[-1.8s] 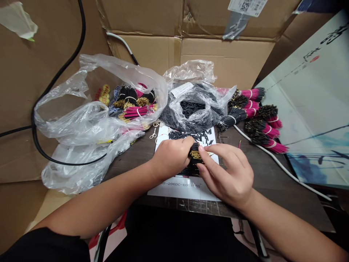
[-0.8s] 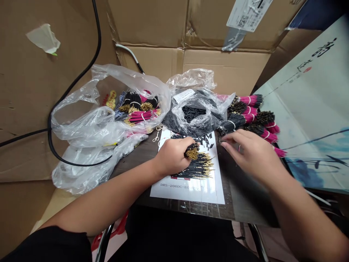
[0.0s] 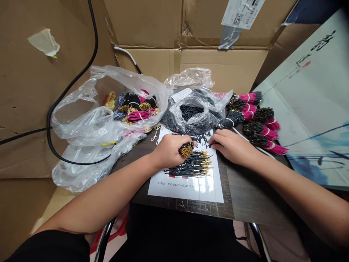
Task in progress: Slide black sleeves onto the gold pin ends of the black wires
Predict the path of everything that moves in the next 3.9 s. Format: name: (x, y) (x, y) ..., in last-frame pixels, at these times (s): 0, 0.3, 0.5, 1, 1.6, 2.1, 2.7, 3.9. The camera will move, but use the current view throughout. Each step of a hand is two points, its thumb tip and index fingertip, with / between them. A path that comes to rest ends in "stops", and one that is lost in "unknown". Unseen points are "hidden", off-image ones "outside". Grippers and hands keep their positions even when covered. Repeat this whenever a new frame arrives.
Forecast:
bundle of black wires with gold pins: (186, 150) (187, 151) (188, 153) (190, 158) (194, 158) (195, 159) (196, 157) (192, 158)
left hand: (195, 148)/(188, 150) (197, 149)/(194, 149) (198, 152)/(195, 150) (195, 155)/(197, 153) (198, 154)/(195, 151) (197, 154)/(193, 152) (192, 153)/(191, 150) (196, 154)/(196, 152)
right hand: (214, 144)/(212, 145) (211, 143)/(210, 144) (204, 146)/(199, 149) (203, 152)/(201, 149) (210, 158)/(209, 154) (207, 161)/(207, 157) (206, 157)/(209, 156) (204, 153)/(201, 150)

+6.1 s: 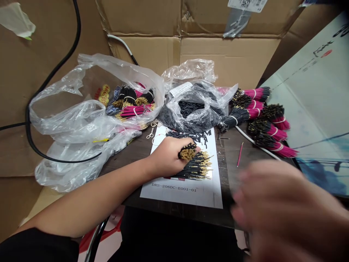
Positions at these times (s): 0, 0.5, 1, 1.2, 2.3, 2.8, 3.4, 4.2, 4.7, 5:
bundle of black wires with gold pins: (187, 152) (186, 152) (184, 151) (185, 152) (184, 158) (184, 160) (191, 159) stops

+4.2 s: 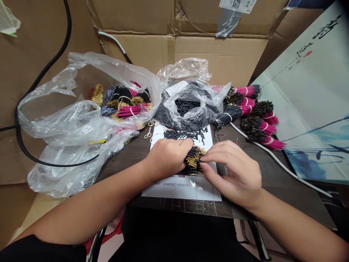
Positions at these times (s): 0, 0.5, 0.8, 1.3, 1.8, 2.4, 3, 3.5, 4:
bundle of black wires with gold pins: (192, 157) (191, 155) (191, 155) (191, 155) (191, 154) (188, 148) (186, 146) (178, 140) (187, 159)
left hand: (186, 153)/(186, 150) (180, 151)/(182, 149) (181, 152)/(182, 149) (182, 151)/(182, 149) (181, 152)/(182, 149) (180, 147)/(180, 144) (179, 146)/(180, 143) (188, 138)/(181, 141) (198, 159)/(191, 157)
right hand: (204, 167)/(203, 161) (204, 162)/(202, 157) (204, 161)/(203, 158) (204, 161)/(202, 157) (202, 159)/(199, 155) (197, 168)/(192, 150) (197, 169)/(193, 146) (196, 140)/(193, 132) (196, 138)/(195, 136)

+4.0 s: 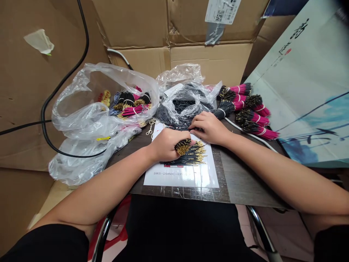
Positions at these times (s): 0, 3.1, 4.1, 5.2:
bundle of black wires with gold pins: (183, 147) (184, 153) (187, 151) (191, 150)
left hand: (192, 145)/(186, 146) (192, 151)/(191, 148) (191, 149)/(193, 145) (191, 147)/(188, 143)
right hand: (192, 132)/(191, 130) (202, 138)/(199, 129) (200, 146)/(200, 143) (199, 156)/(200, 154)

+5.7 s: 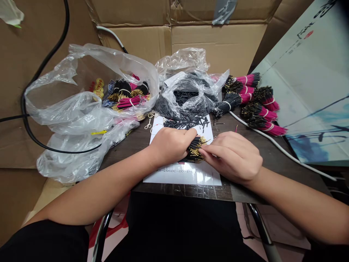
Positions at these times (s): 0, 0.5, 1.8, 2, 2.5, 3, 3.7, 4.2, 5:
left hand: (192, 143)/(189, 139) (194, 145)/(195, 140) (201, 149)/(200, 143) (201, 148)/(199, 144) (199, 151)/(201, 142) (195, 150)/(197, 145) (201, 150)/(203, 144) (198, 151)/(201, 146) (199, 150)/(198, 144)
right hand: (203, 153)/(203, 151) (206, 147)/(202, 136) (207, 146)/(205, 143) (208, 146)/(208, 145) (209, 157)/(209, 154) (207, 156)/(205, 154) (208, 145)/(203, 139) (216, 151)/(218, 146) (209, 156)/(208, 156)

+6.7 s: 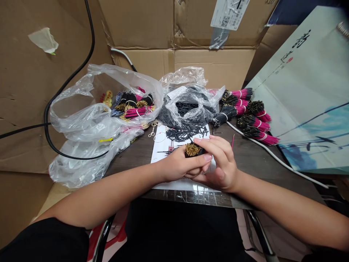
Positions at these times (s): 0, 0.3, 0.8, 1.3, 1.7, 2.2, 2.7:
bundle of black wires with gold pins: (194, 151) (194, 152) (196, 154) (196, 157) (197, 156) (193, 157) (175, 133)
left hand: (213, 156)/(202, 171) (214, 159)/(202, 172) (217, 162)/(204, 173) (218, 167)/(205, 174) (216, 168)/(202, 173) (215, 169)/(200, 174) (189, 131)/(185, 138)
right hand: (209, 175)/(203, 149) (198, 172)/(210, 171) (196, 175)/(206, 171) (206, 182)/(197, 169) (204, 187)/(201, 174) (198, 188)/(193, 182) (191, 138)/(195, 137)

